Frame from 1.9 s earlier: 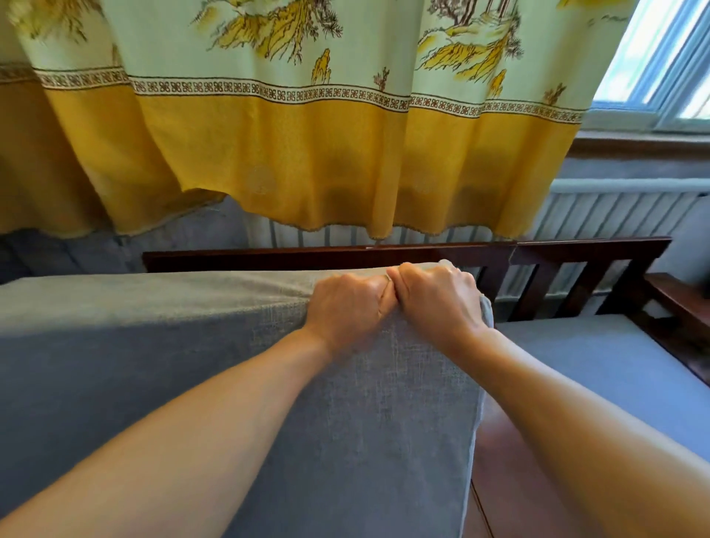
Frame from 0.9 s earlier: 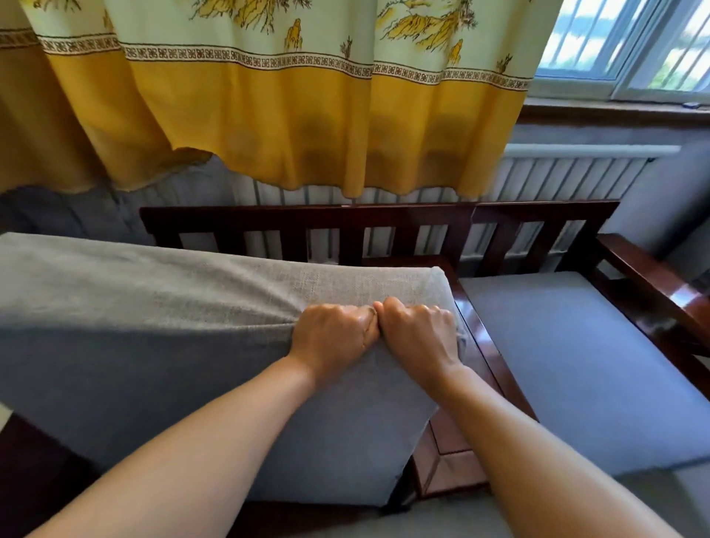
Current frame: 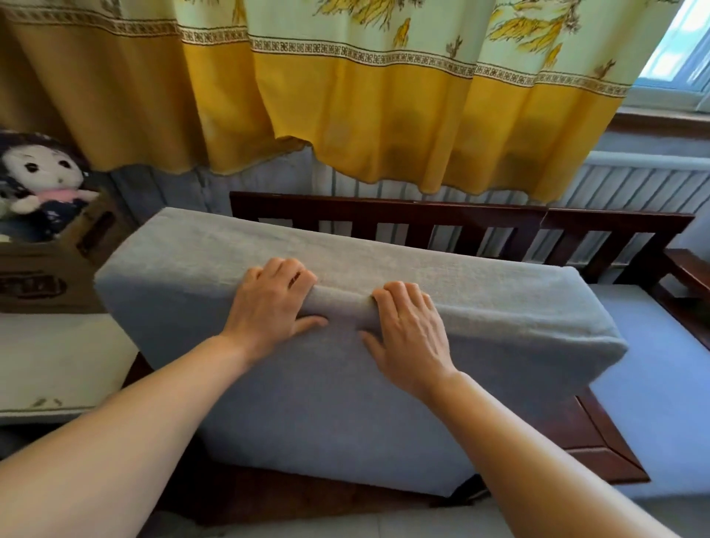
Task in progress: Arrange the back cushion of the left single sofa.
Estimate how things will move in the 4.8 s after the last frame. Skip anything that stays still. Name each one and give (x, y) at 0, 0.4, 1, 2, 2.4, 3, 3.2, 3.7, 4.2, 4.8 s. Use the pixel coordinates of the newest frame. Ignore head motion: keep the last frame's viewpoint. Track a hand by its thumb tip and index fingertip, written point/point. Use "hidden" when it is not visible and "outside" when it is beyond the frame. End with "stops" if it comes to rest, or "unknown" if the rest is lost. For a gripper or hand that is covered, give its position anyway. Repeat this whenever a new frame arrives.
grey fabric sofa cushion: (349, 355) (340, 364) (361, 473) (357, 479) (331, 523) outside outside (384, 379) (487, 149) (521, 99)
left hand: (326, 315)/(307, 283) (337, 291)/(304, 304) (364, 413)/(318, 415) (350, 414)/(305, 425) (315, 464)/(275, 459) (369, 436)/(298, 426) (371, 370)/(307, 365) outside/(374, 100) outside unknown
right hand: (364, 329)/(381, 307) (338, 306)/(367, 315) (359, 427)/(396, 423) (338, 428)/(366, 412) (311, 472)/(349, 444) (374, 444)/(441, 453) (374, 390)/(446, 396) (464, 58)/(522, 114) outside outside

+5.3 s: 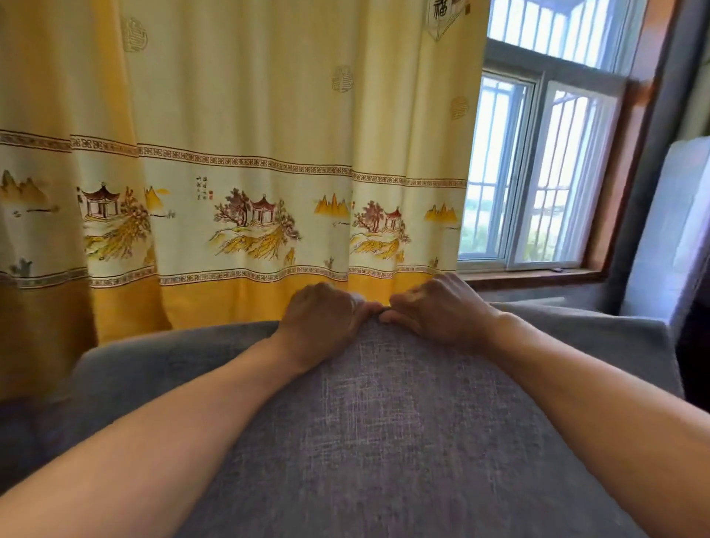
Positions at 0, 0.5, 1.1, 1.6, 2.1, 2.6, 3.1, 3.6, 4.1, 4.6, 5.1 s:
grey fabric sofa cushion: (383, 449) (414, 452) (402, 487) (363, 510) (335, 517) (318, 520) (320, 514) (314, 507) (312, 498) (278, 520) outside
left hand: (387, 295)/(358, 307) (385, 359)/(365, 376) (357, 454)/(359, 439) (345, 505)/(342, 471) (329, 512)/(319, 478) (318, 515)/(319, 480) (326, 493)/(316, 476) (319, 471)/(312, 450) (300, 438)/(289, 426) (246, 516)/(238, 508) outside
right hand: (378, 312)/(406, 315) (378, 365)/(385, 361) (363, 425)/(362, 425) (343, 460)/(336, 447) (323, 477)/(319, 455) (320, 475)/(318, 457) (327, 480)/(328, 465) (323, 464)/(325, 461) (312, 422)/(308, 404) (262, 495)/(262, 479) outside/(215, 530)

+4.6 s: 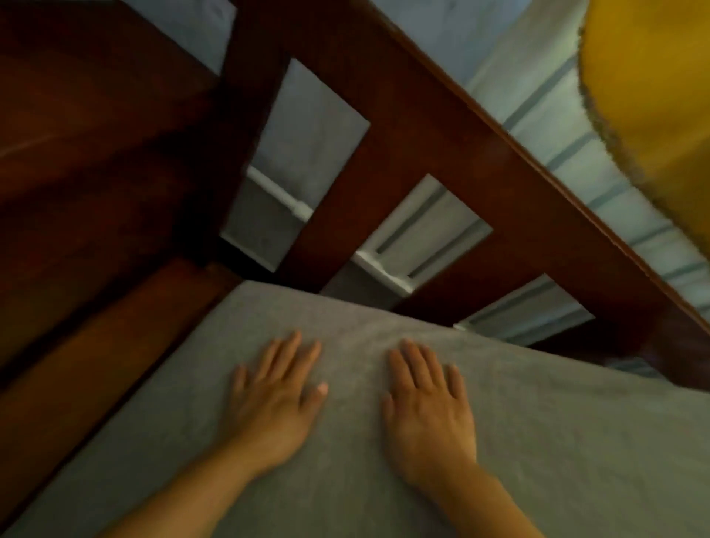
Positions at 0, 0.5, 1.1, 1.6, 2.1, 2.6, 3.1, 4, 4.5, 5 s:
grey fabric sofa cushion: (377, 455) (343, 486) outside outside outside hidden hidden outside outside outside
left hand: (326, 379)/(316, 337) (204, 389)/(205, 343) outside outside/(404, 537) outside unknown
right hand: (383, 382)/(390, 341) (249, 378)/(262, 336) outside/(201, 521) outside outside unknown

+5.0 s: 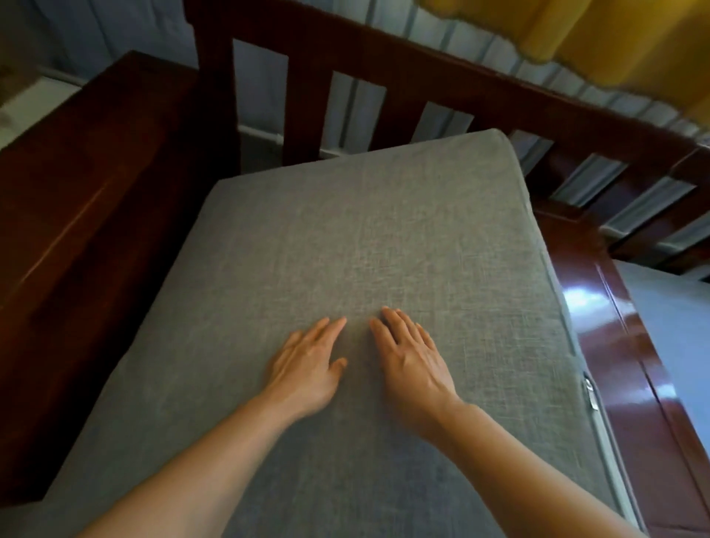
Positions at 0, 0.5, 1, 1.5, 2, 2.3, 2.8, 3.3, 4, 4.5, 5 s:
grey fabric sofa cushion: (349, 338) (360, 292) (361, 261) (372, 241) (366, 231) (371, 232) (374, 237) (395, 193) (462, 74) outside outside
left hand: (347, 351)/(343, 305) (361, 291)/(362, 252) (361, 268)/(373, 246) (369, 220)/(372, 188) (337, 176)/(336, 148) (343, 164)/(344, 154) (353, 157)/(344, 172) (389, 84)/(371, 119) outside outside outside
right hand: (382, 340)/(372, 306) (394, 289)/(389, 280) (393, 237)/(397, 217) (390, 199)/(395, 179) (363, 166)/(374, 145) (365, 154)/(378, 153) (366, 151)/(379, 158) (395, 80)/(403, 99) outside outside outside

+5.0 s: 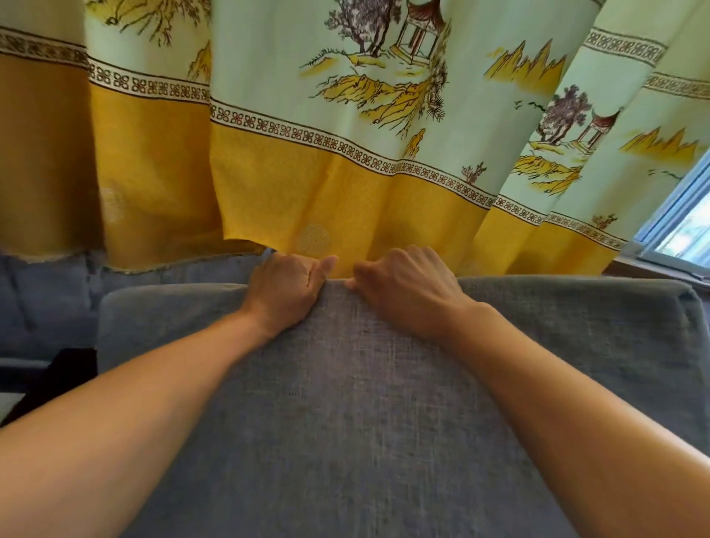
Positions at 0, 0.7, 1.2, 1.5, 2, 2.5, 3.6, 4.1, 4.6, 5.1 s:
grey fabric sofa cushion: (388, 433) (398, 482) outside outside outside outside outside outside outside outside
left hand: (331, 255)/(305, 292) (320, 303)/(284, 350) (507, 499)/(439, 524) outside outside unknown
right hand: (345, 272)/(377, 288) (319, 344)/(346, 341) outside outside outside unknown

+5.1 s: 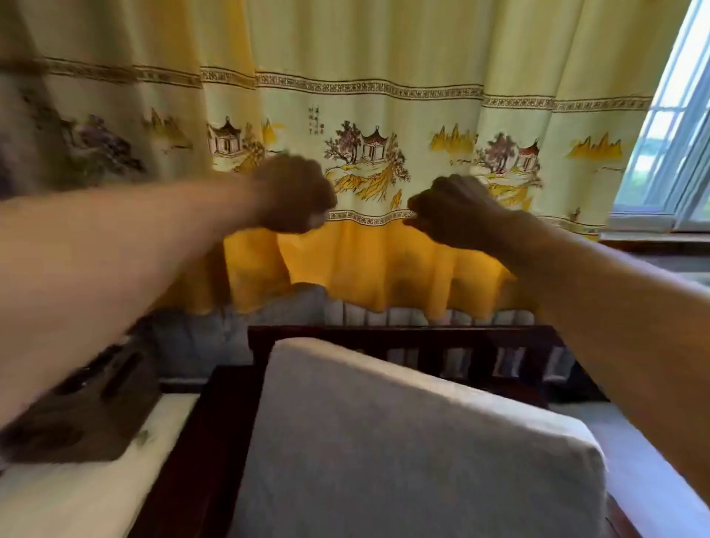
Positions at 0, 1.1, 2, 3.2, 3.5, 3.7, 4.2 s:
grey fabric sofa cushion: (422, 466) (422, 466) (441, 449) outside outside outside outside
left hand: (325, 213)/(306, 215) (395, 334)/(390, 332) (434, 363)/(429, 368) (395, 427)/(370, 437) (361, 516)/(330, 523) outside outside
right hand: (403, 206)/(420, 198) (418, 337)/(424, 328) (439, 371)/(451, 377) (381, 452)/(390, 444) outside outside outside

